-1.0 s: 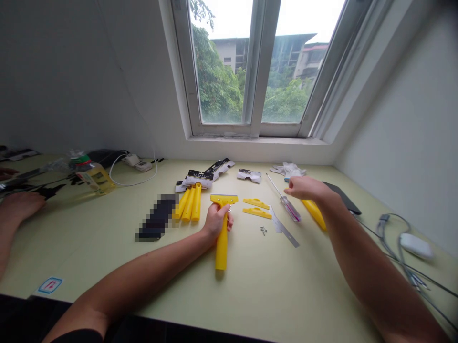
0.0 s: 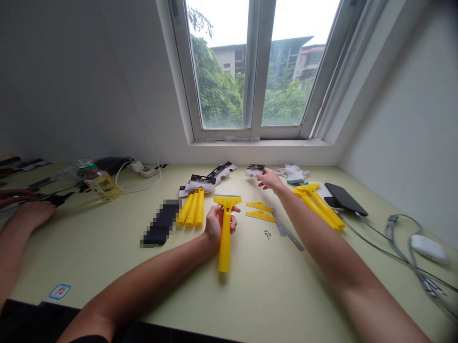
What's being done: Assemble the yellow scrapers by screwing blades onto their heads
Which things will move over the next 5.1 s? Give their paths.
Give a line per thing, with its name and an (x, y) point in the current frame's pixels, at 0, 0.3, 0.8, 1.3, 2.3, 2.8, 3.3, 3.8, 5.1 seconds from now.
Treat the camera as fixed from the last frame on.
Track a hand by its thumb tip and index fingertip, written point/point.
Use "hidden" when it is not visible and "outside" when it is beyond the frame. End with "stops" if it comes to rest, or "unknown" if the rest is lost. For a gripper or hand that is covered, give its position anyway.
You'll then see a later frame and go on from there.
yellow scraper: (226, 232) (214, 193) (202, 176) (221, 180) (226, 178) (243, 195) (255, 210) (252, 210) (195, 205)
black and white card sleeve: (255, 171) (247, 173) (224, 203) (227, 202) (234, 197) (239, 191) (243, 182) (245, 181) (198, 184)
left hand: (223, 204)/(236, 209) (216, 176)/(208, 169) (198, 156)/(195, 156) (221, 164)/(217, 164) (222, 165)/(220, 164) (235, 180)/(236, 176) (232, 182)/(231, 163) (238, 179)/(236, 175) (193, 182)/(188, 183)
right hand: (254, 175)/(257, 176) (255, 180)/(253, 182) (241, 204)/(238, 208) (240, 195)/(241, 199) (242, 193)/(243, 193) (248, 186)/(250, 189) (250, 186)/(256, 183) (252, 184)/(254, 181) (246, 200)/(247, 203)

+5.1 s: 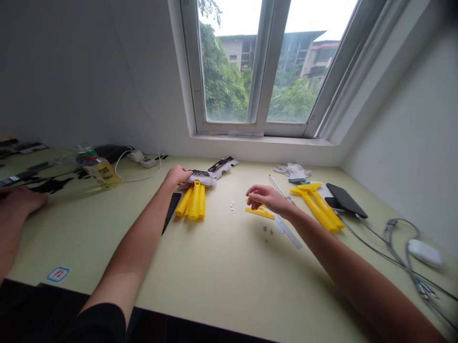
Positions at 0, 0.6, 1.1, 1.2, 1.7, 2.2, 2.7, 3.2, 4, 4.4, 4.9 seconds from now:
yellow scraper: (313, 207) (319, 204) (323, 203) (320, 199) (267, 203) (229, 218) (229, 222) (233, 222) (233, 222) (237, 228) (247, 241)
metal scraper blade: (291, 235) (291, 235) (291, 235) (291, 235) (291, 235) (291, 235) (291, 235) (293, 232) (292, 223) (287, 214) (263, 207)
left hand: (194, 175)/(189, 176) (187, 165)/(183, 167) (193, 157)/(191, 159) (196, 156)/(194, 158) (268, 191)/(271, 188) (230, 200)/(230, 202) (233, 203)/(233, 207) (234, 204)/(235, 207) (235, 205)/(235, 208) (242, 212)/(244, 213) (256, 231)/(257, 227)

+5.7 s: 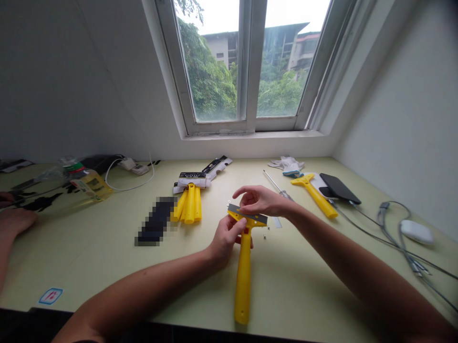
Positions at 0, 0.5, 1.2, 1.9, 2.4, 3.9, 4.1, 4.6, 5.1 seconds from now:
yellow scraper: (245, 257) (232, 252) (232, 252) (230, 254) (225, 254) (225, 254) (225, 253) (211, 228) (216, 231)
metal scraper blade: (248, 212) (239, 212) (240, 212) (230, 208) (230, 206) (240, 212) (239, 212) (216, 191) (218, 193)
yellow clamp plate: (255, 208) (255, 208) (256, 203) (234, 216) (235, 218) (239, 218) (239, 218) (216, 196) (217, 198)
left hand: (246, 219)/(246, 223) (238, 211)/(237, 216) (236, 210)/(237, 216) (224, 205)/(235, 217) (231, 209)/(235, 217) (235, 213)/(238, 217) (237, 215)/(238, 216) (220, 196)/(220, 200) (222, 197)/(222, 203)
right hand: (241, 211)/(234, 201) (253, 194)/(253, 196) (256, 202)/(258, 201) (237, 216)/(237, 216) (238, 217)/(239, 223) (240, 218)/(242, 219) (241, 220)/(243, 220) (246, 203)/(241, 205) (229, 207)/(231, 210)

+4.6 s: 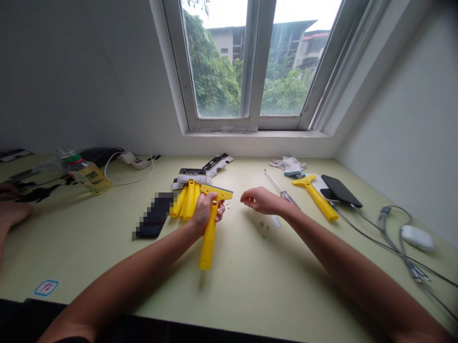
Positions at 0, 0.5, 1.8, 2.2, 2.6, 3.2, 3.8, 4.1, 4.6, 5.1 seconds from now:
yellow scraper: (210, 226) (215, 229) (225, 237) (225, 239) (226, 239) (229, 238) (230, 234) (229, 234) (226, 234) (221, 219)
metal scraper blade: (217, 189) (219, 191) (224, 196) (226, 197) (228, 198) (234, 197) (241, 193) (241, 193) (242, 196) (236, 186)
yellow clamp plate: (216, 193) (218, 195) (224, 201) (226, 202) (228, 202) (233, 203) (241, 198) (240, 197) (242, 200) (234, 189)
left hand: (220, 193)/(220, 198) (223, 195)/(222, 201) (231, 201)/(228, 205) (233, 203)/(230, 203) (234, 203)/(233, 204) (238, 204)/(236, 204) (247, 213)/(252, 206) (245, 213)/(254, 206) (247, 209)/(247, 211) (237, 193)/(230, 194)
right hand: (246, 201)/(241, 203) (228, 205)/(230, 208) (235, 205)/(236, 203) (236, 207)/(231, 196) (238, 207)/(229, 198) (244, 209)/(235, 205) (249, 205)/(243, 201) (249, 205)/(244, 201) (246, 191)/(241, 199) (271, 222)/(262, 219)

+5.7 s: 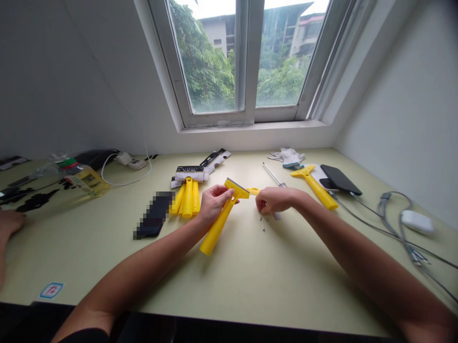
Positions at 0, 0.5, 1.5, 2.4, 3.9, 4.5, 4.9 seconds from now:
purple-handled screwdriver: (281, 185) (281, 185) (281, 185) (281, 185) (280, 178) (285, 168) (283, 178)
yellow scraper: (222, 217) (222, 219) (222, 221) (222, 223) stops
metal scraper blade: (238, 185) (242, 188) (234, 184) (236, 187) (243, 195) stops
small metal screw: (261, 214) (252, 194) (234, 192) (235, 194) stops
left hand: (236, 190)/(229, 192) (236, 194)/(232, 195) (235, 195)/(234, 195) (236, 197)/(234, 199) stops
right hand: (266, 214)/(263, 215) (257, 197)/(255, 198) (238, 191)/(236, 194) (239, 195)/(241, 195) (280, 180)/(274, 177) (286, 158)/(284, 163) (280, 170)/(279, 176)

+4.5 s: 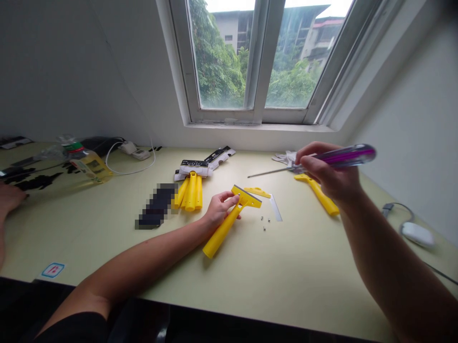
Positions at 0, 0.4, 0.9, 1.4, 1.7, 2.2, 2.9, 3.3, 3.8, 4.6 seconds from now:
purple-handled screwdriver: (297, 169) (295, 179) (293, 173) (293, 167) (288, 174) (294, 186) (279, 178) (287, 181) (284, 177) (286, 172)
right hand: (301, 158)/(297, 164) (294, 170)/(291, 176) (290, 159)/(288, 169) (293, 150)/(292, 160) (289, 169)/(298, 160) (311, 199)/(304, 177) (297, 176)/(292, 153) (306, 171)/(305, 151) (298, 180)/(295, 155) (302, 165)/(302, 144)

